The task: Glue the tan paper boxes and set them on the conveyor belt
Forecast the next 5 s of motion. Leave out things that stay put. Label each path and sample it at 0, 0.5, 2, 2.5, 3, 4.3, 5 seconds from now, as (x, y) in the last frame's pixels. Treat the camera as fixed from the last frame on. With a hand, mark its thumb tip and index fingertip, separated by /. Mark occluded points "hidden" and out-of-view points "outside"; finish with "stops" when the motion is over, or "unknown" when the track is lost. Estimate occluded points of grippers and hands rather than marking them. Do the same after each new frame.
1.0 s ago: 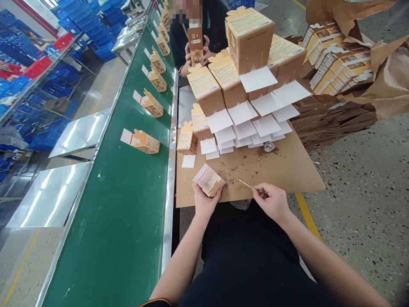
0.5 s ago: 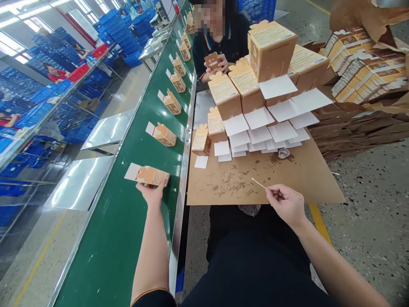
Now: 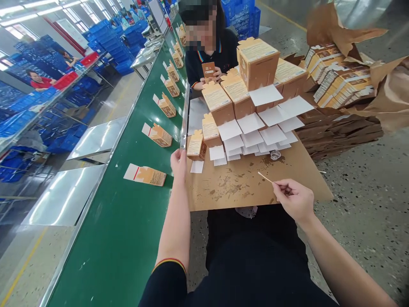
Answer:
thin glue stick: (267, 179) (283, 159) (254, 187) (261, 185) (276, 178) (282, 157) (234, 204)
small tan paper box: (196, 145) (190, 176) (217, 179) (188, 182) (168, 125) stops
small tan paper box: hidden (196, 144) (196, 144) (196, 144) (196, 144) (200, 182) (206, 179)
left hand: (187, 154)/(182, 153) (193, 185)/(189, 174) (228, 191)/(212, 179) (198, 186)/(184, 182) (159, 194)/(140, 197) (211, 192)/(204, 183) (218, 190)/(208, 184)
right hand: (273, 183)/(273, 187) (284, 161)/(290, 167) (258, 191)/(259, 196) (264, 188)/(265, 194) (279, 182)/(280, 187) (282, 160)/(287, 165) (241, 206)/(242, 214)

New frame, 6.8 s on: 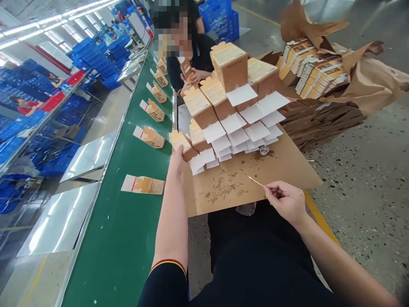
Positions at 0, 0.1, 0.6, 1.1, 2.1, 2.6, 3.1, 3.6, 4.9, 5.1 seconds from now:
thin glue stick: (258, 182) (264, 178) (269, 151) (241, 192) (246, 193) (251, 188) (261, 178) (264, 175) (233, 204) (236, 201)
small tan paper box: (181, 144) (179, 145) (201, 188) (196, 183) (210, 191) (169, 200) (149, 159) stops
small tan paper box: hidden hidden hidden hidden (181, 143) (181, 143) (181, 143) (178, 144) (200, 182) (200, 182)
left hand: (184, 141)/(184, 142) (180, 146)/(180, 145) (209, 196)/(203, 187) (208, 190)/(199, 184) (223, 202)/(203, 193) (187, 200)/(164, 197) (148, 203)/(128, 213) (183, 142)/(183, 145) (214, 190)/(203, 182) (214, 190)/(203, 183)
right hand: (263, 187)/(264, 191) (270, 182)/(270, 187) (268, 152)/(276, 157) (249, 194)/(248, 199) (253, 197)/(253, 201) (257, 191)/(258, 197) (266, 182)/(268, 187) (270, 179)/(271, 183) (239, 206)/(242, 213) (242, 202)/(243, 209)

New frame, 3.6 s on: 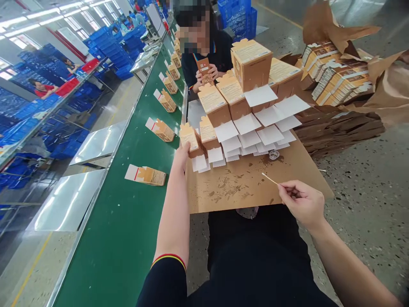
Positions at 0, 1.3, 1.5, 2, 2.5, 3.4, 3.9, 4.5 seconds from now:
thin glue stick: (271, 180) (235, 206) (239, 203) (257, 194) (260, 189) (266, 183) (236, 201) (231, 207)
small tan paper box: (190, 140) (207, 180) (208, 180) (221, 188) (162, 194) (165, 145) stops
small tan paper box: hidden (192, 138) (192, 138) (192, 138) (192, 138) (197, 164) (200, 184) (204, 183)
left hand: (191, 138)/(190, 141) (218, 189)/(207, 180) (218, 189)/(207, 181) (228, 199)/(212, 188) (178, 193)/(154, 193) unknown
right hand: (277, 184)/(278, 189) (242, 208)/(243, 215) (245, 204)/(245, 212) (263, 198)/(262, 203) (266, 193)/(265, 198) (272, 188)/(272, 192) (246, 204)/(246, 211) (239, 209)/(241, 219)

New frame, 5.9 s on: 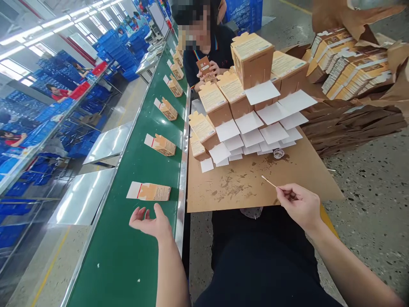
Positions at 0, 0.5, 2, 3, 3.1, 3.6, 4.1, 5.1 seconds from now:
thin glue stick: (270, 183) (282, 181) (232, 205) (253, 194) (255, 190) (278, 183) (292, 169) (230, 198)
small tan paper box: (203, 130) (205, 128) (202, 182) (186, 191) (151, 193) (159, 141) stops
small tan paper box: hidden hidden (191, 144) (191, 144) (191, 144) (191, 144) (193, 153) (200, 177)
left hand: (159, 200)/(139, 206) (203, 125)/(202, 127) (217, 191)/(206, 181) (200, 192)/(179, 190) (172, 189)/(150, 193) (171, 174)/(163, 172) unknown
right hand: (276, 187)/(276, 193) (288, 187)/(286, 191) (239, 207)/(241, 215) (260, 199)/(260, 205) (262, 194)/(262, 200) (284, 190)/(284, 194) (296, 174)/(298, 180) (237, 202)/(239, 210)

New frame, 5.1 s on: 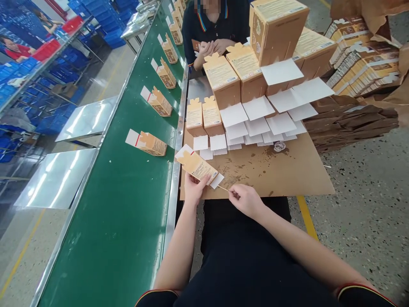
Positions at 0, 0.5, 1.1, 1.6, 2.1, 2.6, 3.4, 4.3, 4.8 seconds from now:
thin glue stick: (224, 188) (237, 181) (247, 183) (255, 175) (264, 177) (250, 183) (233, 185) (254, 182) (284, 160)
small tan paper box: (197, 165) (202, 171) (209, 174) (141, 171) (153, 117) stops
small tan paper box: (195, 117) (195, 117) (195, 117) (195, 117) (195, 118) (194, 160) (202, 168) (137, 176) (151, 128)
left hand: (210, 175)/(199, 168) (215, 180)/(199, 171) (218, 183)/(200, 173) (158, 176)/(134, 180) (192, 118)/(190, 122) (199, 169)/(194, 158) (212, 177)/(199, 169) (161, 174)/(137, 178) (162, 161)/(153, 159)
right hand: (231, 193)/(233, 200) (242, 185)/(242, 190) (252, 188)/(252, 194) (261, 180)/(261, 186) (270, 181)/(270, 186) (258, 188)/(256, 192) (238, 190)/(239, 197) (259, 186)/(261, 193) (287, 167)/(287, 171)

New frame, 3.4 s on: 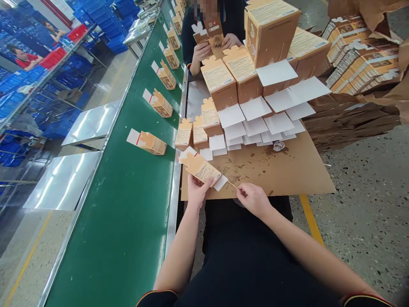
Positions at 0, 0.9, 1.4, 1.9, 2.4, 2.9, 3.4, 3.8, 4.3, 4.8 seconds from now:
thin glue stick: (233, 185) (255, 182) (284, 160) (282, 149) (238, 183) (224, 193) (243, 182) (247, 180) (256, 177) (264, 173)
small tan paper box: (201, 168) (139, 177) (151, 130) stops
small tan paper box: (184, 135) (184, 135) (184, 135) (189, 149) (195, 171) (196, 169) (206, 178) (173, 179) (140, 170) (140, 170)
left hand: (212, 177)/(200, 170) (163, 175)/(140, 180) (163, 163)/(154, 161) unknown
right hand: (239, 190)/(240, 197) (259, 186)/(261, 193) (287, 167)/(287, 170) (282, 150)/(288, 155) (245, 187)/(245, 193) (232, 194)/(233, 201) (250, 187)/(249, 192) (252, 185)/(252, 191) (260, 180)/(261, 186) (270, 178)/(269, 183)

